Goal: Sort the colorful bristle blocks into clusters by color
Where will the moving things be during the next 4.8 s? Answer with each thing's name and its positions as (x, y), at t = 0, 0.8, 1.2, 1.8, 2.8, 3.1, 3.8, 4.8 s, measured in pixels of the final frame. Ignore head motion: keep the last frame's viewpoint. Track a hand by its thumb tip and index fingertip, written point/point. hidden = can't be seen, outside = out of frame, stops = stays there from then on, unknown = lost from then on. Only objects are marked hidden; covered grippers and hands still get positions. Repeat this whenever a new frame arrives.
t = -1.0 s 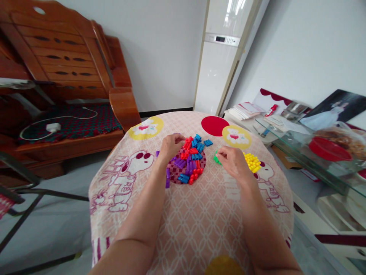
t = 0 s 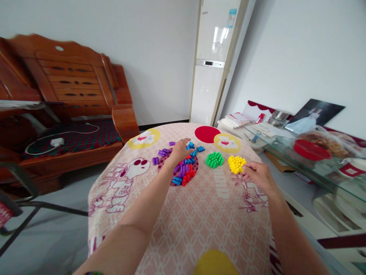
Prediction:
blue bristle block: hidden hidden (189, 185) (191, 195) (209, 194) (216, 190) (245, 179) (246, 182)
blue bristle block: hidden hidden hidden (191, 180) (191, 180) (192, 180) (207, 185) (241, 177)
blue bristle block: (177, 181) (175, 187) hidden hidden hidden hidden (158, 189) (158, 189)
left hand: (192, 149)/(192, 140) (195, 172)/(196, 168) (190, 189)/(193, 186) (178, 191)/(182, 177) (189, 176)/(193, 175) (189, 184)/(194, 177) (205, 190)/(208, 183) (241, 182)/(239, 178)
right hand: (243, 168)/(241, 170) (245, 164)/(242, 167) (247, 170)/(245, 173) (193, 208)/(185, 195) (212, 194)/(216, 196) (220, 189)/(219, 187) (248, 178)/(245, 175) (247, 175)/(245, 181)

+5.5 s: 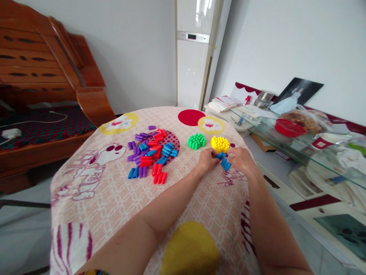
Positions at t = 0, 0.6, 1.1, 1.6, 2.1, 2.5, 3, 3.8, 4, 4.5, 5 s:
blue bristle block: (226, 164) (219, 169) (222, 166) (225, 163) (225, 163) (225, 164) (225, 164) hidden hidden hidden hidden
blue bristle block: (166, 153) (166, 153) (166, 153) (166, 153) (166, 153) (166, 153) (166, 153) (219, 160) (220, 160) (221, 160) hidden
left hand: (217, 160)/(217, 158) (217, 161)/(221, 159) (221, 171)/(219, 164) (221, 162)/(220, 160) (222, 166)/(222, 156) (202, 151)/(204, 147) (165, 150)/(167, 147) (214, 160)/(219, 159) (215, 162)/(220, 158) (217, 162)/(222, 157) (171, 142)/(170, 143)
right hand: (230, 159)/(226, 157) (224, 163)/(225, 165) (228, 160)/(230, 163) (228, 160)/(230, 165) unknown

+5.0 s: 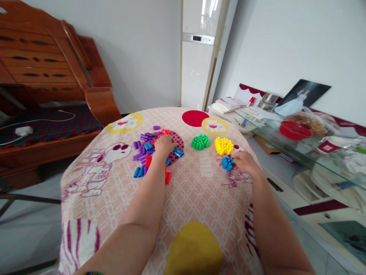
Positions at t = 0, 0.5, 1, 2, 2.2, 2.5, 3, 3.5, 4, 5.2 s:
blue bristle block: (173, 147) (196, 155) (225, 165) (235, 171) (236, 168) (229, 160) (233, 152) (235, 158) (229, 160) hidden
left hand: (176, 143)/(174, 143) (177, 146)/(178, 144) (221, 168)/(226, 166) (231, 174)/(233, 171) (235, 167)/(233, 163) (229, 151)/(224, 154) (235, 160)/(229, 148) (233, 162)/(233, 159) (233, 174)/(234, 170) (148, 139)/(146, 136)
right hand: (234, 161)/(228, 162) (235, 161)/(229, 163) (234, 161)/(228, 163) (235, 159)/(230, 162) (237, 153)/(233, 156) (231, 151)/(229, 151) (234, 149)/(230, 147) (239, 145)/(237, 146) (238, 155)/(236, 157) (240, 156)/(235, 153)

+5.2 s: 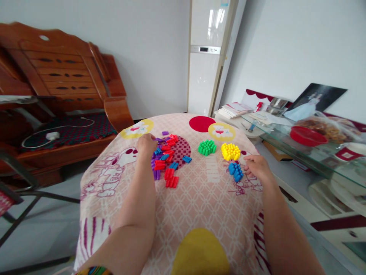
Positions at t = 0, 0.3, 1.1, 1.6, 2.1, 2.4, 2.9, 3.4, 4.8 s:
blue bristle block: (187, 159) (187, 159) (187, 159) (187, 159) (189, 159) (198, 161) (235, 174) (231, 167) hidden
blue bristle block: (157, 150) (176, 155) (229, 165) (230, 165) (229, 166) (229, 166) hidden hidden hidden
blue bristle block: (174, 166) (174, 166) (174, 166) (174, 166) (174, 166) (174, 166) (174, 166) (174, 166) (231, 173)
left hand: (157, 144)/(156, 140) (160, 149)/(160, 147) (227, 169)/(228, 164) (228, 171)/(229, 164) (187, 159)/(184, 157) (198, 159)/(200, 157) (232, 175)/(237, 179) (226, 166)/(232, 166) (226, 170)/(232, 174)

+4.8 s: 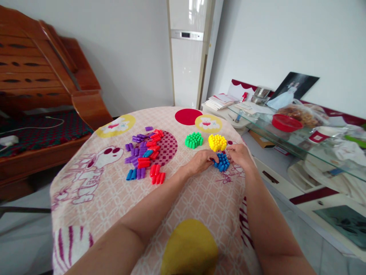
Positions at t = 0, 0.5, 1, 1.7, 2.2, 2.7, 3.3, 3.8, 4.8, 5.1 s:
blue bristle block: (148, 154) (148, 154) (147, 153) (211, 160) hidden hidden hidden hidden hidden hidden
blue bristle block: (131, 174) (131, 174) (131, 174) (131, 174) (131, 174) (131, 176) (144, 166) (206, 166) (214, 164) hidden
left hand: (212, 162)/(218, 165) (202, 152)/(206, 150) (146, 154)/(149, 150) (214, 155)/(210, 161) (208, 153)/(209, 155) (137, 168)/(137, 166) (142, 168)/(143, 165) (202, 166)/(207, 165) (203, 161)/(208, 156) (173, 147)/(176, 142)
right hand: (229, 151)/(225, 151) (229, 151)/(225, 153) (230, 152)/(226, 155) (229, 151)/(225, 153) (229, 152)/(225, 154) (229, 152)/(225, 155) (229, 151)/(225, 154) (229, 151)/(225, 153) (220, 144)/(215, 143) (190, 165)/(188, 165)

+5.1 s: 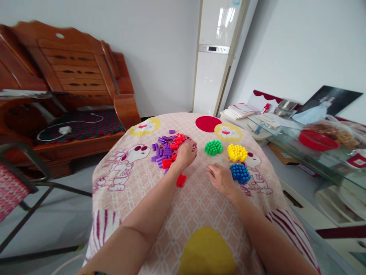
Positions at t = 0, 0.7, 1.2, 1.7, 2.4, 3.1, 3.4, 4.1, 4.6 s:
red bristle block: hidden hidden hidden (177, 154) (204, 164) (210, 163) stops
red bristle block: hidden hidden hidden hidden (170, 154) (170, 155) (170, 156) (196, 154) (207, 157)
red bristle block: (167, 163) (164, 170) (162, 176) (161, 178) (161, 178) (161, 178) (161, 178) (161, 178) hidden
left hand: (194, 151)/(197, 147) (185, 142)/(184, 138) (180, 156)/(186, 155) (174, 157)/(179, 156) (202, 165)/(208, 164) (183, 151)/(188, 146) (167, 155)/(169, 153) (193, 152)/(197, 151) (206, 162)/(208, 157)
right hand: (209, 171)/(206, 171) (206, 173)/(206, 176) (206, 173)/(205, 176) (207, 173)/(206, 177) (211, 168)/(207, 165) (214, 164)/(212, 165) (215, 161)/(214, 165) (217, 161)/(215, 158) (212, 163)/(211, 164)

